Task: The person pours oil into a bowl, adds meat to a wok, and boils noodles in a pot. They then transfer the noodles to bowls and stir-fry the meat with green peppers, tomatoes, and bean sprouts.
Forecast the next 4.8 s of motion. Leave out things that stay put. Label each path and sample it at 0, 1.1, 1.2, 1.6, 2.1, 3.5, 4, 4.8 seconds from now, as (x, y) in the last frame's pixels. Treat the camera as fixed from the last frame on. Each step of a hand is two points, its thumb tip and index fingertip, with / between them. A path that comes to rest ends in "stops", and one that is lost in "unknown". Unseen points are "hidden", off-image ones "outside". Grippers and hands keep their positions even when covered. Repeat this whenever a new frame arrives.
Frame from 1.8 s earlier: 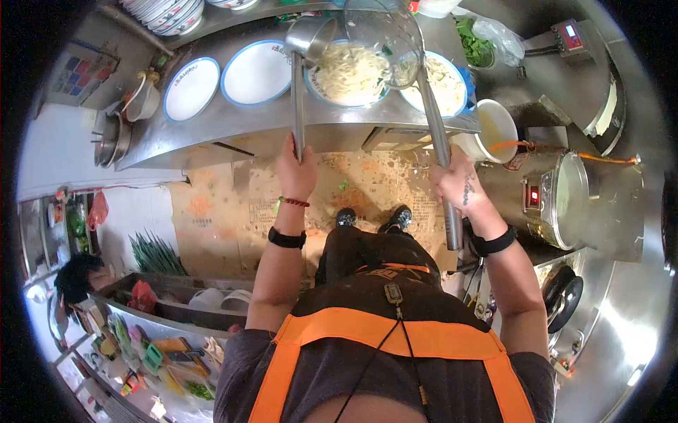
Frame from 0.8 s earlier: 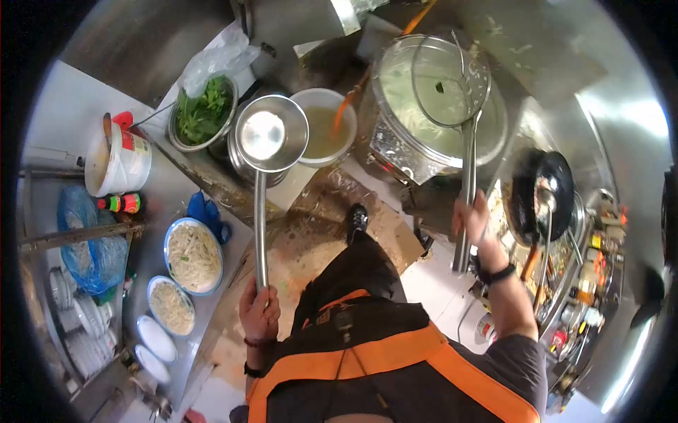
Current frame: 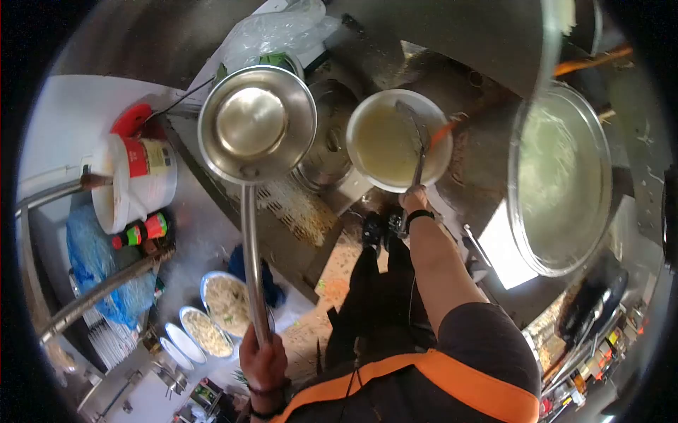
steel dipper with long handle: (253, 159) (267, 168) (265, 168) (275, 170) (275, 165) (359, 177) (318, 179) (389, 156)
wire mesh strainer with steel handle: (415, 137) (403, 155) (397, 148) (394, 149) (401, 164) outside outside (414, 158)
left hand: (266, 339)/(261, 314) (284, 303)/(281, 286) (285, 305)/(283, 288) (295, 316)/(293, 297) (258, 361)/(262, 335) outside (311, 413)/(313, 415) (397, 216)/(398, 220)
right hand: (402, 191)/(408, 194) (408, 196)/(411, 199) (394, 188)/(396, 190) (404, 203)/(410, 208) (406, 267)/(407, 267) outside outside (472, 293)/(476, 279)

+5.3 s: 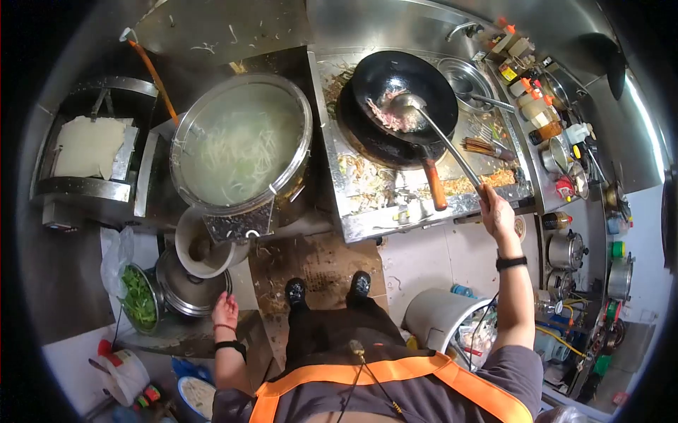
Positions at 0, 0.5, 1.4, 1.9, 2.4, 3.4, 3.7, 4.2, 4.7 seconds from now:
steel dipper with long handle: (203, 254) (204, 238) stops
long wok ladle with wooden grip: (440, 135) (433, 148) (430, 143) (428, 139) (430, 146) hidden hidden hidden hidden
clear rectangular plastic container: hidden hidden hidden hidden hidden outside outside outside (458, 411)
bunch of sliced green peppers: hidden hidden hidden hidden hidden outside outside outside (426, 401)
pile of sliced meat: (390, 112) (399, 107) (395, 112) (402, 113) (473, 298) stops
left hand: (224, 296)/(225, 293) (271, 323)/(271, 320) (238, 327)/(239, 325) (252, 313)/(253, 309) (342, 291)/(345, 287) outside outside outside outside/(421, 404)
right hand: (485, 202)/(485, 185) (489, 213)/(487, 194) (456, 209)/(455, 206) (445, 197)/(448, 197) (453, 222)/(473, 206) outside outside outside (496, 405)/(508, 398)

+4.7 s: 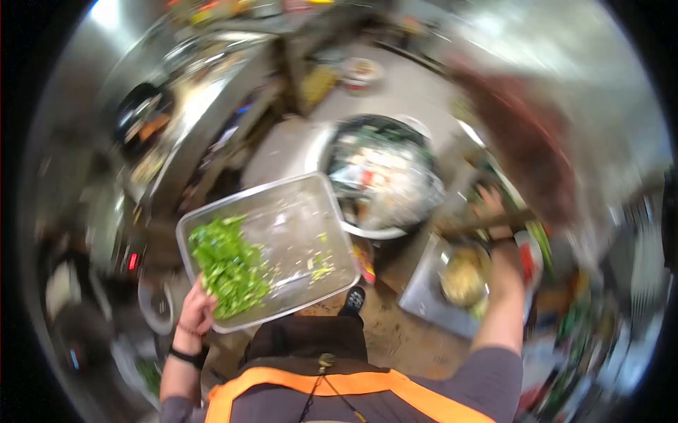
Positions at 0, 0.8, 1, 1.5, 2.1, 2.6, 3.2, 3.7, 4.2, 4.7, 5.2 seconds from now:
clear rectangular plastic container: (269, 251) (231, 254) (242, 265) (227, 240) (166, 184) (367, 233) (511, 346) (546, 338) hidden hidden hidden
bunch of sliced green peppers: (229, 266) (217, 273) (228, 276) (221, 248) (213, 120) (254, 146) stops
white bowl of chopped tomatoes: (529, 259) (529, 259) (529, 259) (529, 259) (529, 259) (529, 259) (529, 259) (538, 301) (470, 281) (240, 171) (221, 167)
handful of chopped scallions: hidden (410, 236) (356, 178) (295, 159) (235, 142) hidden hidden hidden hidden hidden hidden
left hand: (212, 301)/(211, 271) (238, 297)/(225, 279) (257, 297)/(238, 282) (240, 272)/(219, 258) (189, 207)/(164, 208) (339, 285)/(325, 253) (510, 307)/(508, 305) (524, 297)/(525, 291) (472, 308)/(470, 294) (250, 198)/(244, 191) (223, 185)/(218, 179)
right hand: (475, 209)/(480, 186) (416, 239)/(414, 230) (361, 180)/(357, 170) (237, 267)/(199, 272) (227, 133)/(210, 125) (416, 238)/(408, 224) (483, 370)/(485, 366) (522, 349)/(520, 346) (520, 295)/(524, 289) (485, 252)/(487, 249) (485, 298)/(479, 299)

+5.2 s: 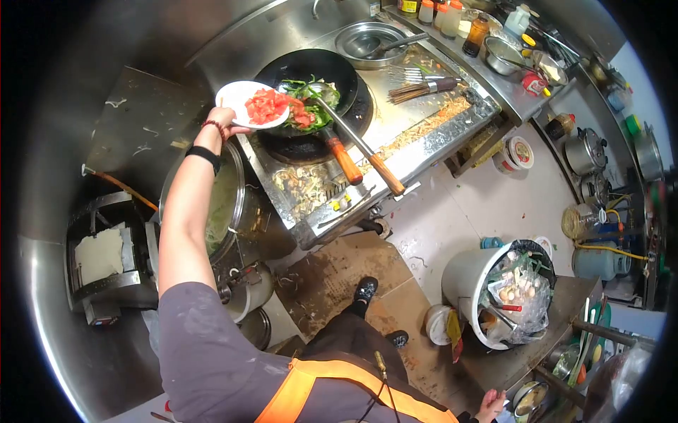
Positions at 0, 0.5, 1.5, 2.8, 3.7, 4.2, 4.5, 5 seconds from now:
long wok ladle with wooden grip: (350, 131) hidden hidden (345, 133) (330, 118) hidden hidden hidden
bunch of sliced green peppers: (309, 104) hidden hidden (291, 103) (301, 138) stops
white bowl of chopped tomatoes: (253, 105) (302, 129) outside hidden outside hidden hidden hidden
left hand: (235, 116)/(235, 110) (281, 184)/(281, 157) outside/(551, 421) (295, 284)/(300, 276) outside outside outside outside
right hand: (504, 395)/(498, 392) (494, 406)/(490, 401) outside (402, 161)/(387, 143) (332, 181)/(328, 167) outside outside outside

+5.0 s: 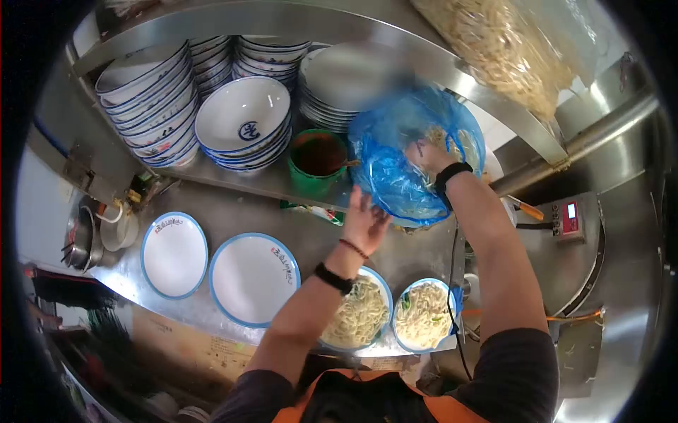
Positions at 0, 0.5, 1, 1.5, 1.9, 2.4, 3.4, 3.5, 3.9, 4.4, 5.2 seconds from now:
handful of bean sprouts: (436, 150) (432, 137) (441, 137) (476, 207) (564, 378) outside outside outside outside outside outside
left hand: (361, 190)/(375, 190) (412, 160)/(411, 149) (418, 151)/(448, 155) (442, 211)/(464, 195) (548, 394)/(566, 382) outside outside outside outside outside (480, 418)/(480, 418)
right hand: (406, 154)/(403, 152) (433, 127)/(438, 122) (468, 116)/(470, 109) (519, 222)/(519, 204) (572, 408)/(579, 397) outside outside outside outside outside outside

